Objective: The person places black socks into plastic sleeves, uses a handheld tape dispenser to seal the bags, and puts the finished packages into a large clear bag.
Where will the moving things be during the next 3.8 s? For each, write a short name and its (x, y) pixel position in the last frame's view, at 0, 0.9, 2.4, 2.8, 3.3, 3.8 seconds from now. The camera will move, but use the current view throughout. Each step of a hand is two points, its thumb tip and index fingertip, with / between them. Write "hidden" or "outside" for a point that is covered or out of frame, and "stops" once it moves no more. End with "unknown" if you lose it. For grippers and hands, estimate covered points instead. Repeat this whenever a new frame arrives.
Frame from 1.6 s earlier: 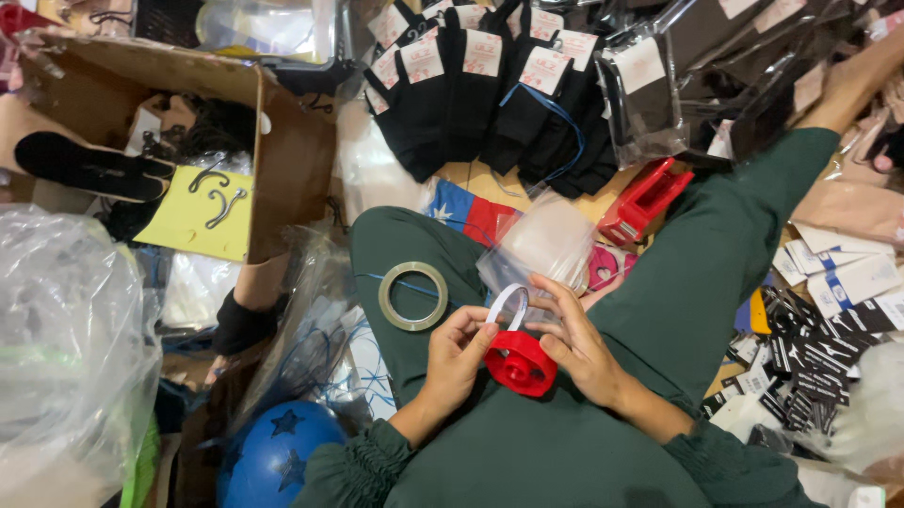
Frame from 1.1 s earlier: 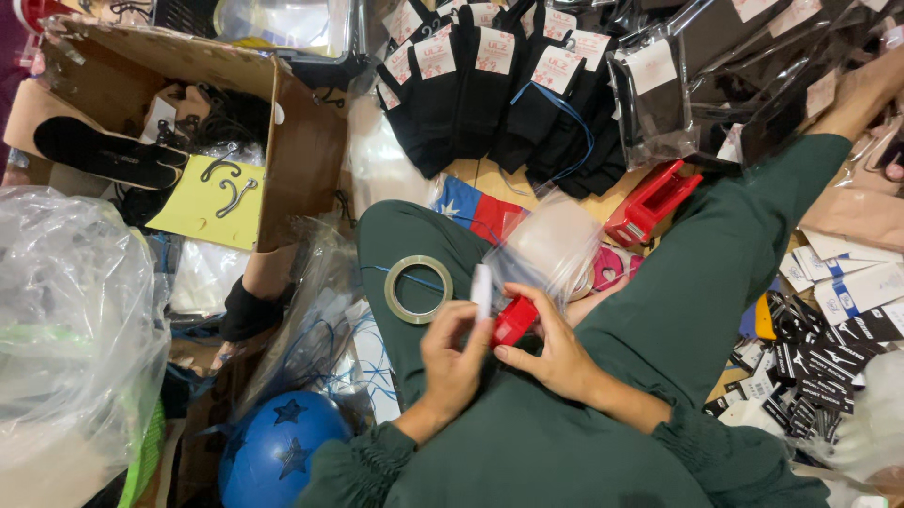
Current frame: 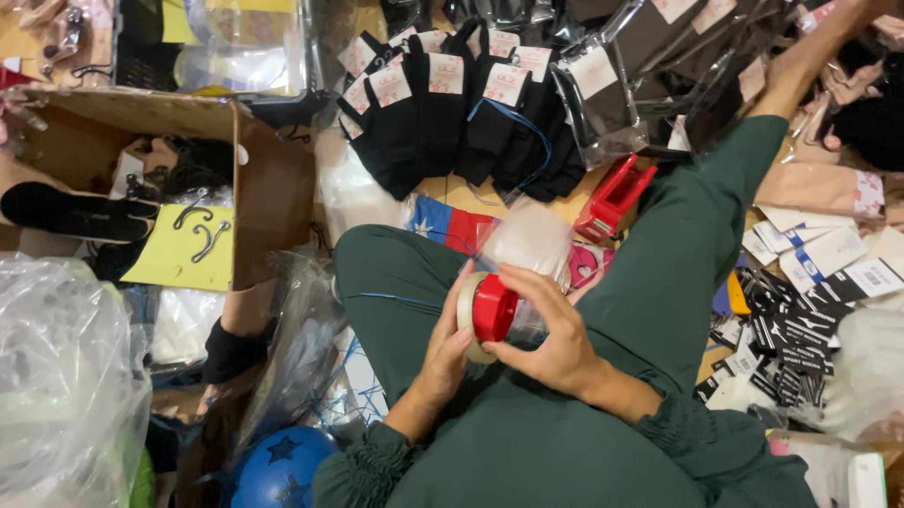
red plastic tape spool hub: (493, 309) (495, 328) (517, 359) stops
roll of clear tape: (473, 316) (488, 322) (524, 349) stops
left hand: (471, 332)/(466, 265) (474, 321)/(476, 277) (508, 361)/(512, 339) (484, 365)/(503, 341) (507, 359)/(494, 364) (497, 361)/(492, 357)
right hand: (480, 344)/(500, 274) (487, 359)/(480, 298) (520, 369)/(518, 336) (513, 372)/(512, 340) stops

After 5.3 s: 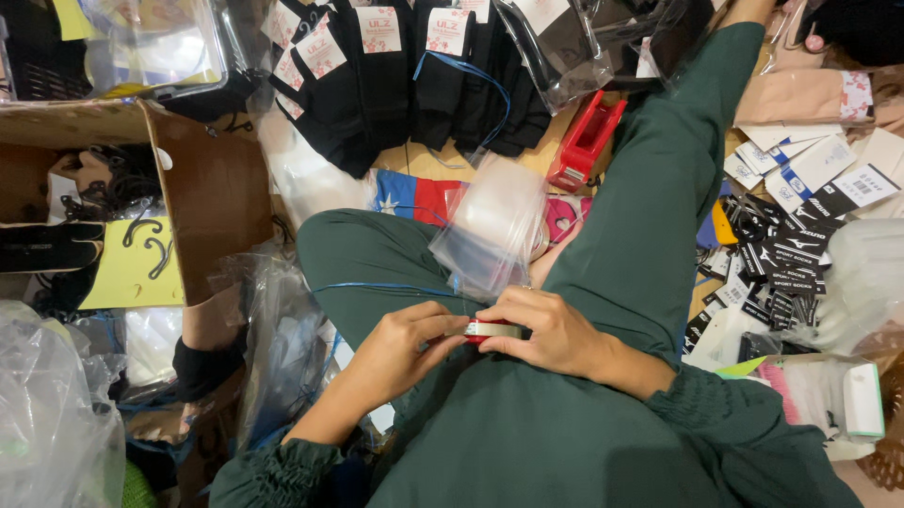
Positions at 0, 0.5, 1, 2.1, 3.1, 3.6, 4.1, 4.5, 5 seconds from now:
red plastic tape spool hub: (483, 333) (486, 331) (483, 331) (468, 329) (471, 311) (479, 292) (491, 223) (542, 205) (611, 110)
roll of clear tape: (490, 330) (491, 334) (487, 336) (470, 337) (482, 325) (476, 297) (492, 222) (548, 202) (618, 111)
left hand: (459, 333)/(467, 326) (462, 337)/(461, 340) (455, 348)/(448, 354) (436, 301)/(433, 303) (459, 332)/(461, 325) (433, 292)/(432, 275) (532, 267)/(530, 260) (589, 244)/(592, 236) (447, 226)/(449, 220)
right hand: (479, 344)/(479, 320) (475, 348)/(476, 325) (478, 356)/(474, 325) (472, 360)/(481, 342) (476, 338)/(480, 326) (496, 330)/(493, 318) (519, 272)/(515, 226) (573, 189)/(566, 187) (647, 98)/(641, 112)

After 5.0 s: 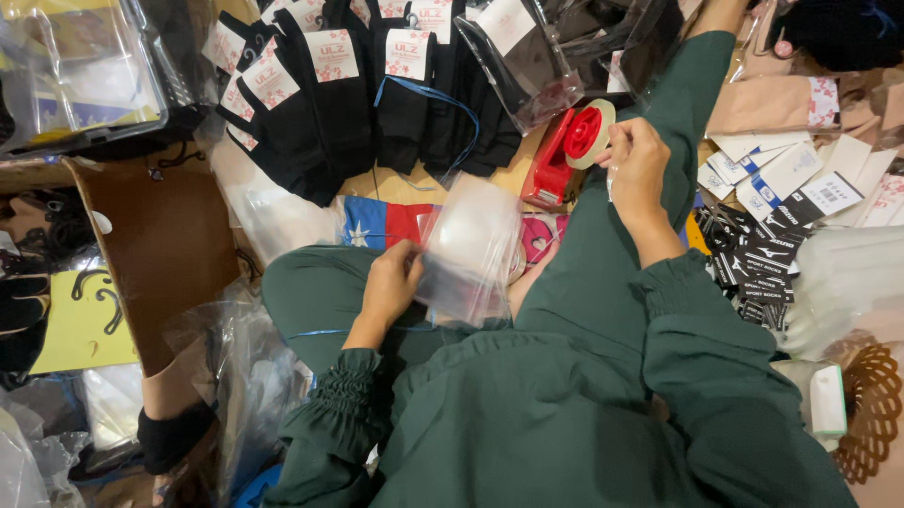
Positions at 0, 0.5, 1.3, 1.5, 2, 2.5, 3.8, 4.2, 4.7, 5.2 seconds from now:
packaged pair of dark socks: (524, 59) (524, 59) (524, 59) (524, 59) (524, 59) (524, 59) (520, 52) outside hidden hidden
pair of black socks with label: (403, 100) (403, 100) (403, 100) (403, 100) (403, 100) (403, 100) (403, 100) (403, 100) (403, 119) (477, 210)
clear plastic sleeve: hidden hidden hidden hidden hidden hidden (455, 255) (460, 258) (445, 244) (425, 248)
left hand: (420, 261)/(421, 255) (425, 263)/(427, 255) (426, 264)/(428, 256) (426, 262)/(428, 256) (427, 266)/(428, 259) (428, 266)/(429, 259) (421, 253)/(417, 244) (441, 263)/(439, 269) (410, 236)/(419, 234) (415, 278)/(420, 273)
right hand: (618, 124)/(612, 138) (586, 120)/(588, 132) (573, 140)/(581, 115) (556, 161)/(568, 163) (525, 213)/(533, 219) (652, 211)/(666, 214) (539, 85)/(563, 41) outside (412, 102)/(429, 77) (486, 202)/(474, 162)

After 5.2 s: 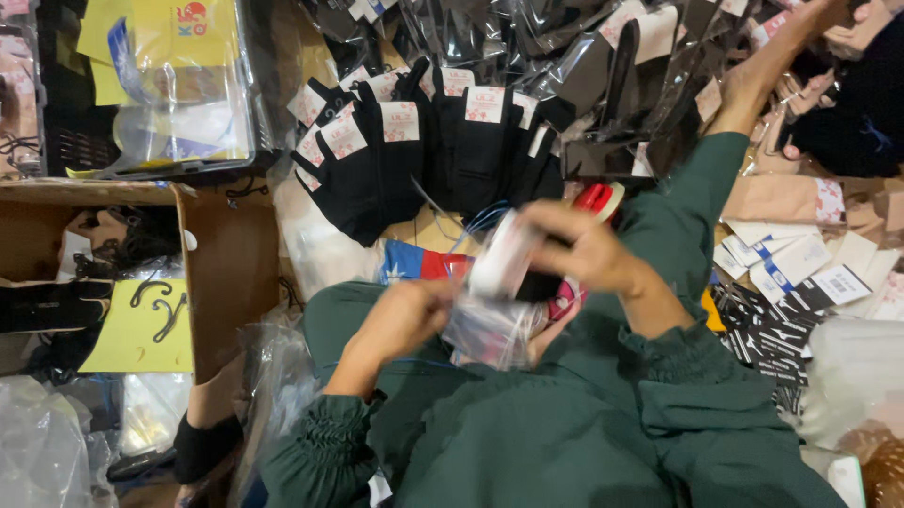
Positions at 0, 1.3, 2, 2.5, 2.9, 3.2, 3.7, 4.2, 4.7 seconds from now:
pair of black socks with label: (516, 261) (506, 330) (514, 317) (524, 330) (475, 295) (495, 315) (507, 335) (512, 358) (504, 367)
clear plastic sleeve: (466, 289) (414, 278) (485, 226) (518, 359) (504, 363) (509, 346) (507, 361) (515, 358) (508, 357)
left hand: (454, 315)/(459, 310) (406, 284)/(408, 274) (540, 336)/(525, 293) (473, 348)/(487, 278) (499, 333)/(498, 299) (522, 340)/(500, 273) (460, 289)/(504, 294) (531, 366)/(533, 334) (478, 302)/(498, 298)
right hand: (527, 254)/(520, 220) (518, 332)/(536, 297) (529, 305)/(540, 260) (536, 321)/(512, 308) (522, 355)/(521, 356) (516, 322)/(530, 328) (524, 459)/(517, 450) (540, 343)/(580, 270) (540, 304)/(538, 308)

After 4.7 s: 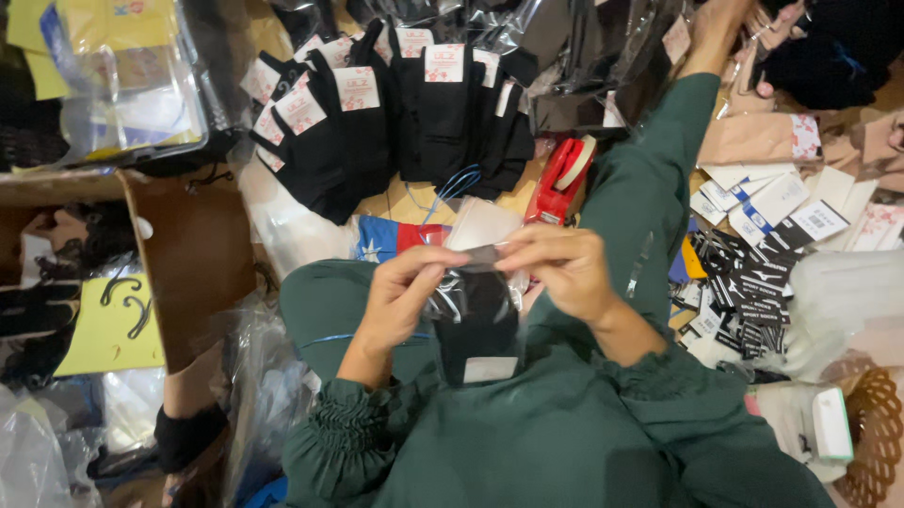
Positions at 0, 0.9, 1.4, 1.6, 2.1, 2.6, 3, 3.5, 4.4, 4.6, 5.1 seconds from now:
pair of black socks with label: (476, 329) (438, 301) (456, 309) (476, 289) hidden hidden hidden hidden hidden hidden hidden
clear plastic sleeve: (476, 317) (433, 292) (453, 300) (476, 280) hidden hidden hidden hidden hidden hidden hidden
pair of black socks with label: (444, 104) (444, 104) (444, 104) (444, 104) (444, 104) (444, 104) (444, 104) (444, 104) (463, 104) (475, 139) (468, 227)
clear plastic sleeve: hidden hidden hidden hidden hidden hidden hidden hidden (455, 264) (447, 256) (371, 186)
stack of clear plastic sleeves: (484, 230) (484, 230) (484, 230) (484, 230) (484, 230) (501, 250) (498, 275) (470, 275) (465, 286) stops
blue string: (458, 182) (458, 182) (458, 182) (458, 182) (458, 182) (458, 182) (477, 164) (493, 164) stops
left hand: (441, 265)/(462, 259) (389, 262)/(398, 258) (421, 276)/(435, 276) (466, 282)/(478, 279) (451, 255)/(437, 257) (465, 278)/(441, 268) (460, 274)/(468, 252) (473, 290)/(439, 260) (449, 293)/(437, 283) (419, 245)/(419, 250) (384, 199)/(387, 192)
right hand: (504, 260)/(502, 265) (543, 224)/(545, 227) (521, 217)/(514, 222) (499, 260)/(508, 207) (617, 92)/(645, 47) (575, 163)/(576, 169) (504, 240)/(464, 226) (477, 288)/(486, 277) (463, 104)/(482, 93) (499, 132)/(497, 101) (479, 221)/(494, 197)

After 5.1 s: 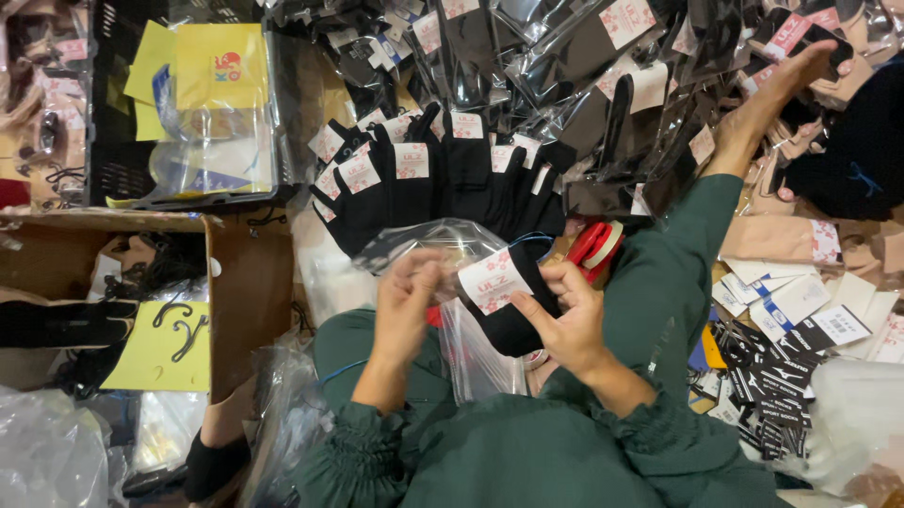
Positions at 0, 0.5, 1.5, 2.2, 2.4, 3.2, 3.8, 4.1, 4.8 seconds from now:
pair of black socks with label: (507, 299) (509, 343) (507, 291) (506, 304) (495, 359) (495, 378) (484, 361) (496, 366) (577, 163)
clear plastic sleeve: (424, 251) (480, 246) (500, 347) (504, 328) (493, 370) (495, 364) (482, 350) (494, 355) (572, 164)
stack of clear plastic sleeves: (483, 356) (483, 356) (483, 356) (483, 356) (483, 356) (483, 356) (483, 356) (483, 356) (490, 330)
left hand: (434, 265)/(436, 257) (522, 356)/(516, 307) (512, 358)/(478, 285) (454, 297)/(513, 306) (472, 302)/(461, 285) (474, 325)/(489, 324) (445, 312)/(457, 312) (462, 325)/(476, 326) (478, 287)/(470, 281)
right hand: (517, 295)/(532, 274) (514, 317)/(517, 275) (519, 342)/(522, 349) (519, 358)/(513, 354) (504, 460)/(503, 456) (523, 309)/(510, 305) (585, 296)/(577, 294) (547, 286)/(540, 290) (594, 217)/(591, 185)

